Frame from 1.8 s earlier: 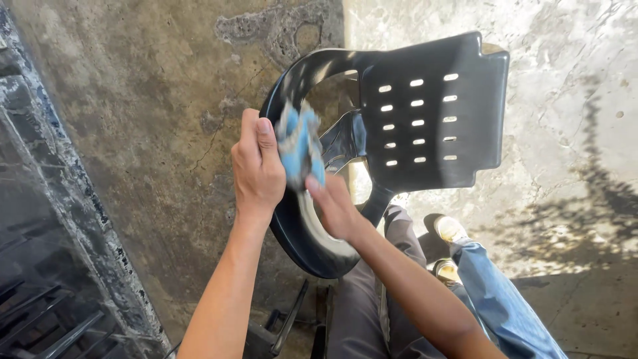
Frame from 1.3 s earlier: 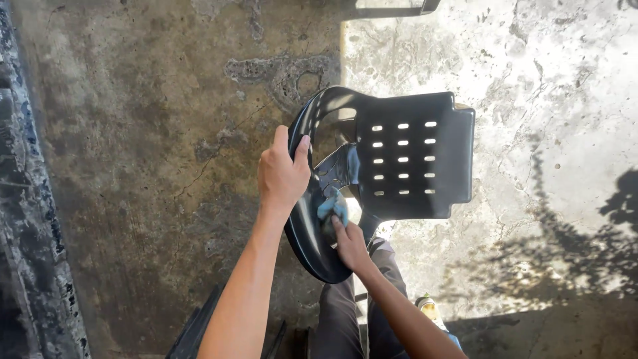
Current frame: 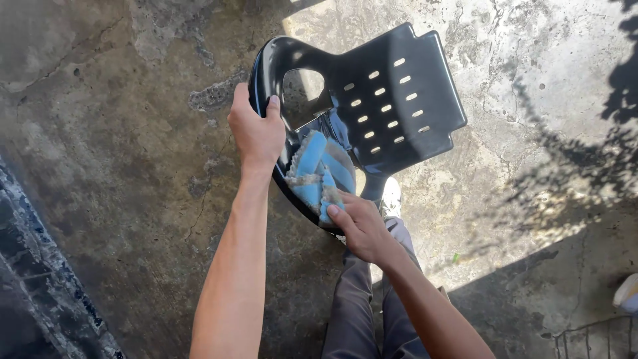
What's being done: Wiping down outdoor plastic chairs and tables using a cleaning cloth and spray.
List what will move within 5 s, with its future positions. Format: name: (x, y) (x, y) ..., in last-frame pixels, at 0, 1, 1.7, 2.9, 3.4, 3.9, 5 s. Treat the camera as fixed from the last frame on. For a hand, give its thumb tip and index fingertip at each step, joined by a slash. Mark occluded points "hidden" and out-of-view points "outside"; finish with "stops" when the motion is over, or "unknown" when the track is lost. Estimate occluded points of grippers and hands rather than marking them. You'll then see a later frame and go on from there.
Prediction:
black plastic chair with small oval holes: (349, 120) (372, 51) (359, 35) (344, 88) (340, 112) (343, 91) (352, 65)
blue and grey cleaning cloth: (321, 172) (382, 132) (345, 81) (310, 79) (268, 14) (292, 58) (346, 138)
left hand: (272, 96)/(260, 92) (281, 33)/(267, 28) (280, 23)/(265, 20) (258, 42)/outside (243, 28)/(242, 8) (250, 25)/(245, 5) (255, 20)/(242, 39)
right hand: (332, 206)/(315, 215) (392, 134)/(381, 146) (328, 71)/(327, 76) (306, 92)/(291, 94) (267, 44)/outside (304, 97)/(289, 106) (351, 163)/(337, 175)

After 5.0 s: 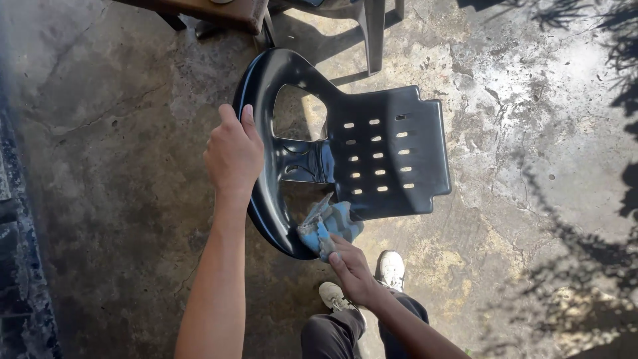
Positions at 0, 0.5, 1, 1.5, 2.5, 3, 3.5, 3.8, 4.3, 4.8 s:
black plastic chair with small oval holes: (339, 155) (342, 151) (344, 152) (341, 154) (343, 137) (344, 138) (344, 145) (343, 149) (354, 148) (359, 141)
blue and grey cleaning cloth: (329, 224) (333, 229) (333, 226) (327, 229) (331, 221) (337, 224) (335, 223) (320, 222) (368, 187) (378, 163)
left hand: (248, 112)/(235, 125) (245, 114)/(238, 134) (244, 110)/(238, 131) (243, 117)/(234, 138) (252, 102)/(241, 125) (246, 114)/(236, 135) (249, 108)/(241, 132) (248, 118)/(235, 137) (253, 121)/(241, 144) (283, 145)/(242, 101)
right hand: (331, 253)/(317, 261) (315, 247)/(307, 253) (321, 257)/(311, 242) (331, 238)/(316, 224) (337, 239)/(328, 240) (335, 230)/(326, 221) (337, 239)/(323, 223) (318, 268)/(304, 240) (382, 197)/(379, 192) (379, 182)/(378, 161)

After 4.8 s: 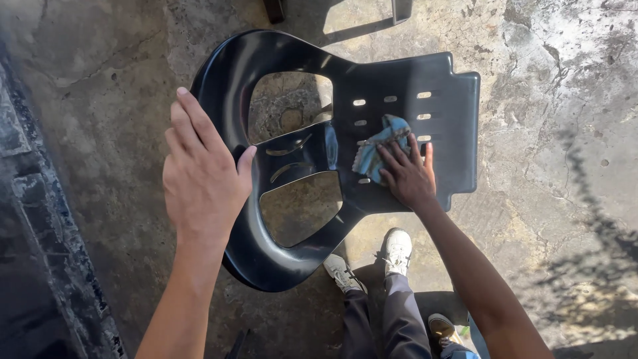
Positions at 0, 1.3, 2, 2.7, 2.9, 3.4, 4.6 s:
black plastic chair with small oval holes: (339, 145) (339, 140) (309, 123) (257, 135) (274, 140) (310, 152) (306, 127)
blue and grey cleaning cloth: (381, 148) (361, 118) (335, 207) (251, 14) (245, 146) (301, 144) (362, 145)
left hand: (245, 146)/(177, 99) (252, 145)/(183, 96) (241, 135)/(172, 72) (152, 105)/(158, 68) (177, 111)/(170, 73) (201, 137)/(174, 101) (211, 125)/(171, 99)
right hand: (379, 171)/(381, 146) (359, 163)/(353, 136) (328, 229)/(319, 227) (224, 55)/(247, 39) (221, 198)/(209, 182) (292, 157)/(297, 142) (350, 171)/(342, 148)

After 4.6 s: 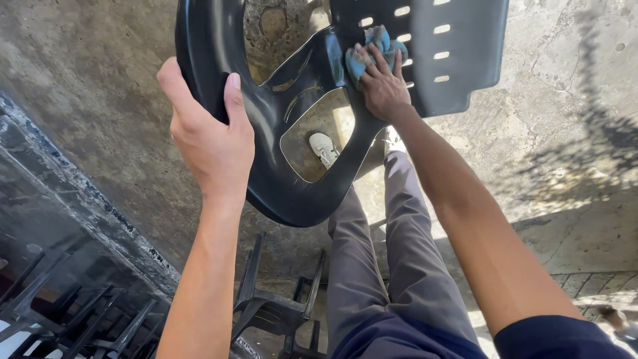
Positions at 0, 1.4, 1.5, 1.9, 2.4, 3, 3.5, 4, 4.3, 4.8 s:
black plastic chair with small oval holes: (337, 70) (274, 122) (226, 116) (93, 40) (69, 20) outside outside stops
blue and grey cleaning cloth: (375, 52) (299, 256) (271, 246) (129, 153) (97, 123) (51, 89) outside outside outside outside
left hand: (230, 80)/(182, 58) (187, 216)/(187, 216) (161, 218)/(156, 218) outside outside/(9, 131) outside outside outside outside outside
right hand: (361, 85)/(352, 58) (280, 234)/(297, 222) (253, 224)/(274, 207) (110, 132)/(133, 121) (71, 132)/(91, 113) outside/(4, 71) outside unknown

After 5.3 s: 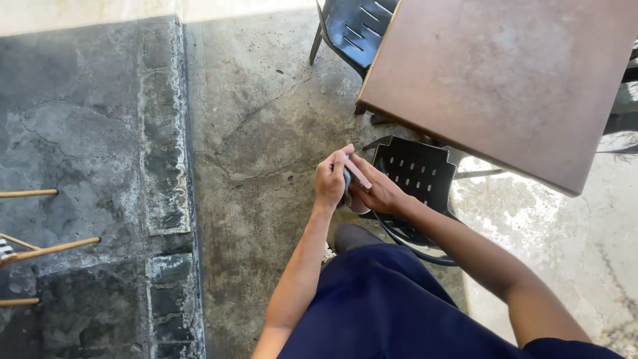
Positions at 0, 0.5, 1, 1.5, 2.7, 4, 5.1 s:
blue and grey cleaning cloth: (345, 184) (317, 89) (316, 6) outside (215, 28) (311, 68) (272, 28)
pink spray bottle: (358, 189) (325, 112) (327, 35) outside (270, 75) (320, 69) (305, 42)
black plastic chair with long slots: (357, 28) (357, 28) (357, 28) (353, 11) (278, 25) stops
left hand: (341, 151)/(353, 147) (330, 57)/(337, 59) outside outside (217, 2)/(213, 5) (312, 24)/(307, 51) outside/(288, 16)
right hand: (348, 185)/(345, 153) (322, 78)/(323, 68) outside outside (270, 37)/(278, 39) (303, 36)/(305, 35) outside/(292, 2)

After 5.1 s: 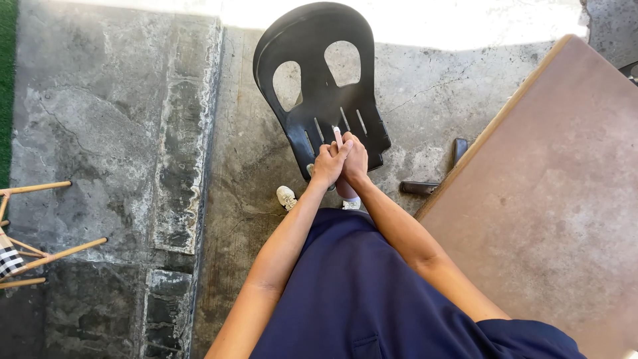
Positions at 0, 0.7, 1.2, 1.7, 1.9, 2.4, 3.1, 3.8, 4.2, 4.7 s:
blue and grey cleaning cloth: (312, 171) (323, 188) (342, 232) (315, 234) (327, 251) (314, 176) (397, 161) (420, 241) (387, 251) (332, 235)
pink spray bottle: (345, 177) (356, 199) (355, 229) (347, 251) (343, 250) (345, 177) (429, 174) (456, 264) (449, 258) (449, 258)
left hand: (350, 143)/(333, 150) (362, 167)/(343, 174) (360, 196)/(349, 209) (353, 221)/(345, 231) (351, 216)/(343, 226) (353, 157)/(332, 158) (444, 186)/(431, 162) (460, 273)/(455, 257) (380, 250)/(383, 248) (333, 251)/(336, 231)
right hand: (335, 146)/(342, 145) (349, 170)/(351, 171) (350, 198)/(351, 200) (341, 219)/(348, 219) (338, 212)/(345, 213) (333, 159)/(342, 157) (432, 161)/(444, 154) (452, 258)/(471, 258) (383, 260)/(378, 259) (336, 241)/(334, 230)

